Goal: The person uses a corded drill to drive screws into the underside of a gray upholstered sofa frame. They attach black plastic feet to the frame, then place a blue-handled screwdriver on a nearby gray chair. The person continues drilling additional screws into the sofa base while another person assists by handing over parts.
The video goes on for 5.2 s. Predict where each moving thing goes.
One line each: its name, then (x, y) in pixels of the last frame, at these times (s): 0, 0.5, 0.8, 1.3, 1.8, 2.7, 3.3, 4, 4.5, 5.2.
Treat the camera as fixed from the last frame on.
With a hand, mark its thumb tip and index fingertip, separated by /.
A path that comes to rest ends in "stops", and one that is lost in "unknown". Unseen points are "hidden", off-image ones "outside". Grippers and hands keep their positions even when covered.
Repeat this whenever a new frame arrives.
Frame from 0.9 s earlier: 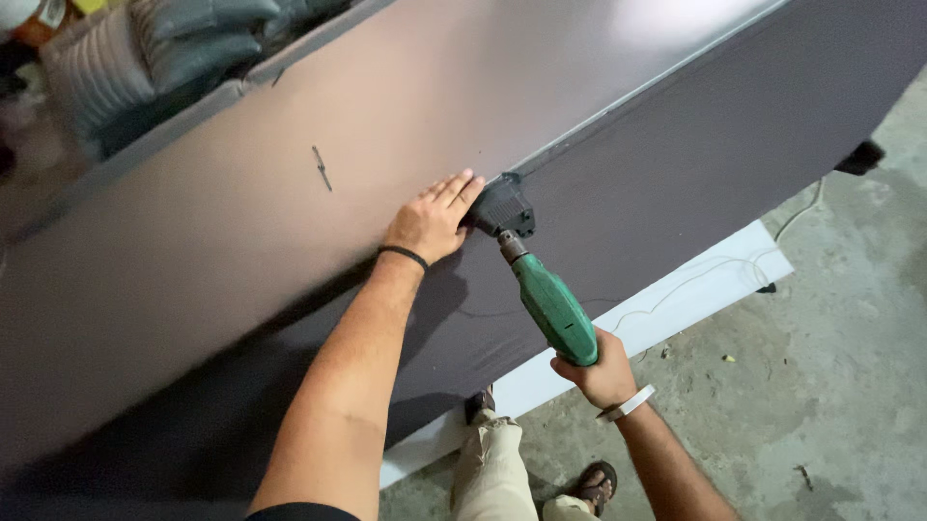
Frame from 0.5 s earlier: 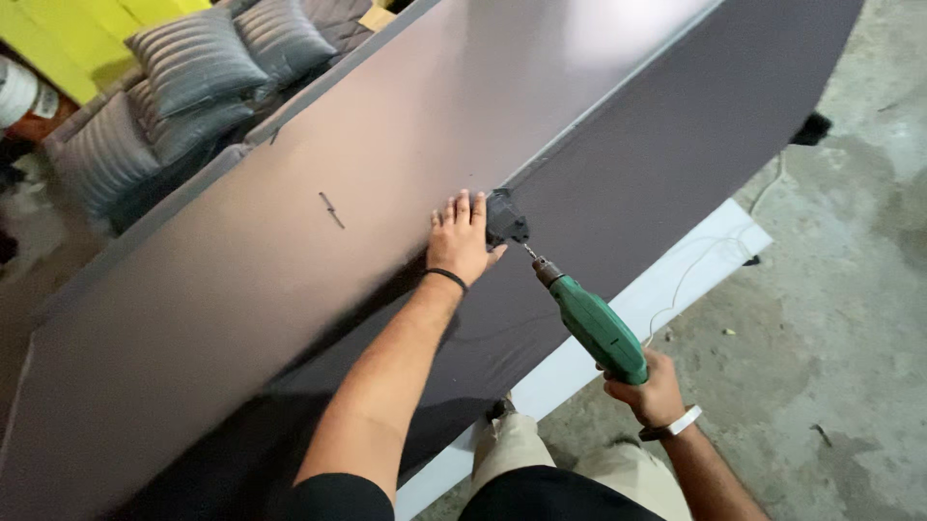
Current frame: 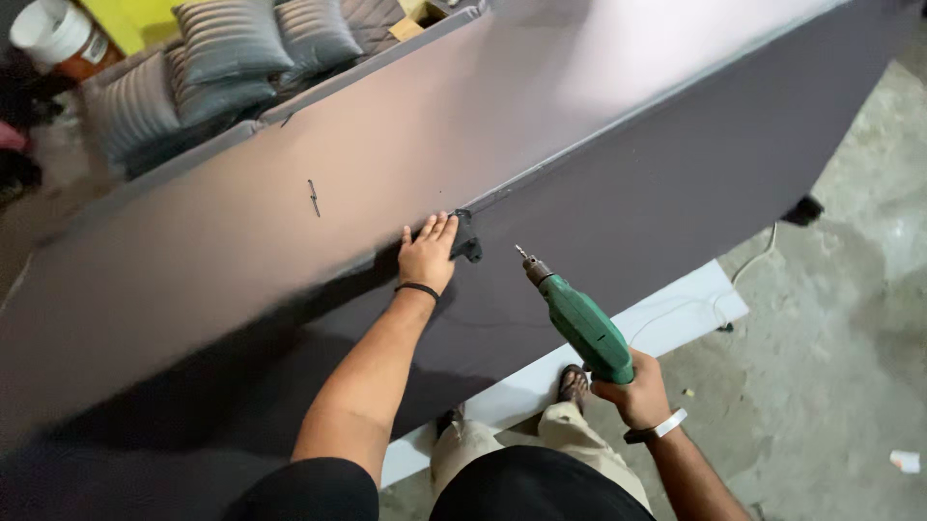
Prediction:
green corded drill: (584, 326) (588, 325) (572, 347) (536, 352) (547, 352) (546, 347) (550, 348) (546, 338) (533, 345) (533, 346)
left hand: (446, 256)/(451, 219) (552, 250)/(567, 261) (565, 283)/(564, 300) (527, 287)/(521, 307) (466, 245)/(500, 256) (460, 243)/(488, 257) (471, 239)/(497, 256) (524, 266)/(534, 274) (522, 283)/(519, 294) (504, 282)/(507, 290)
right hand: (596, 385)/(593, 365) (607, 366)/(601, 325) (580, 378)/(577, 321) (547, 389)/(549, 338) (557, 388)/(562, 333) (570, 378)/(562, 322) (578, 376)/(577, 340) (581, 372)/(576, 329) (585, 370)/(576, 343) (579, 373)/(566, 333)

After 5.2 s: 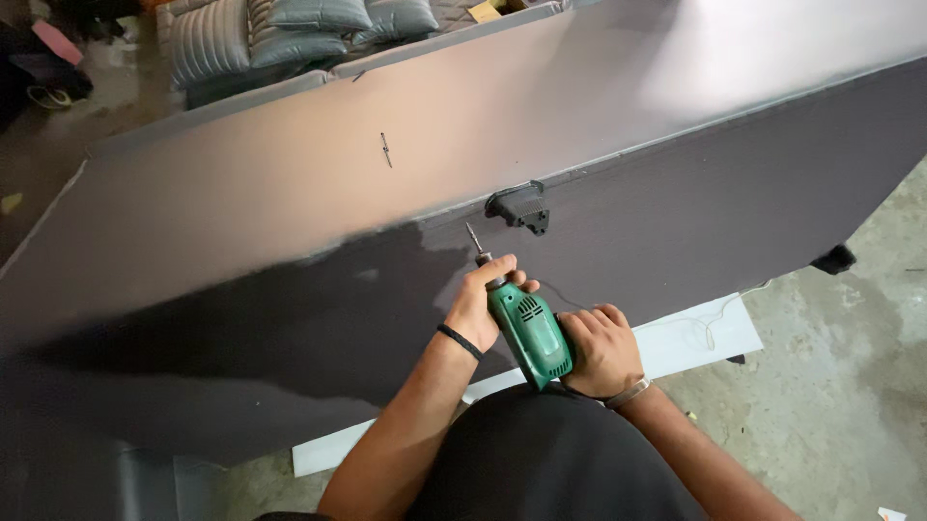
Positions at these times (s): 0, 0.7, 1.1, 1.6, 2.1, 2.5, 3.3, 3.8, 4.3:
green corded drill: (526, 326) (528, 341) (536, 342) (630, 408) outside outside outside outside outside
left hand: (511, 259)/(511, 268) (514, 276)/(501, 291) (530, 279)/(516, 291) (650, 349)/(631, 355) outside outside outside outside outside
right hand: (563, 359)/(558, 319) (553, 381)/(550, 326) (558, 384)/(559, 329) (653, 448)/(662, 412) outside outside outside outside outside

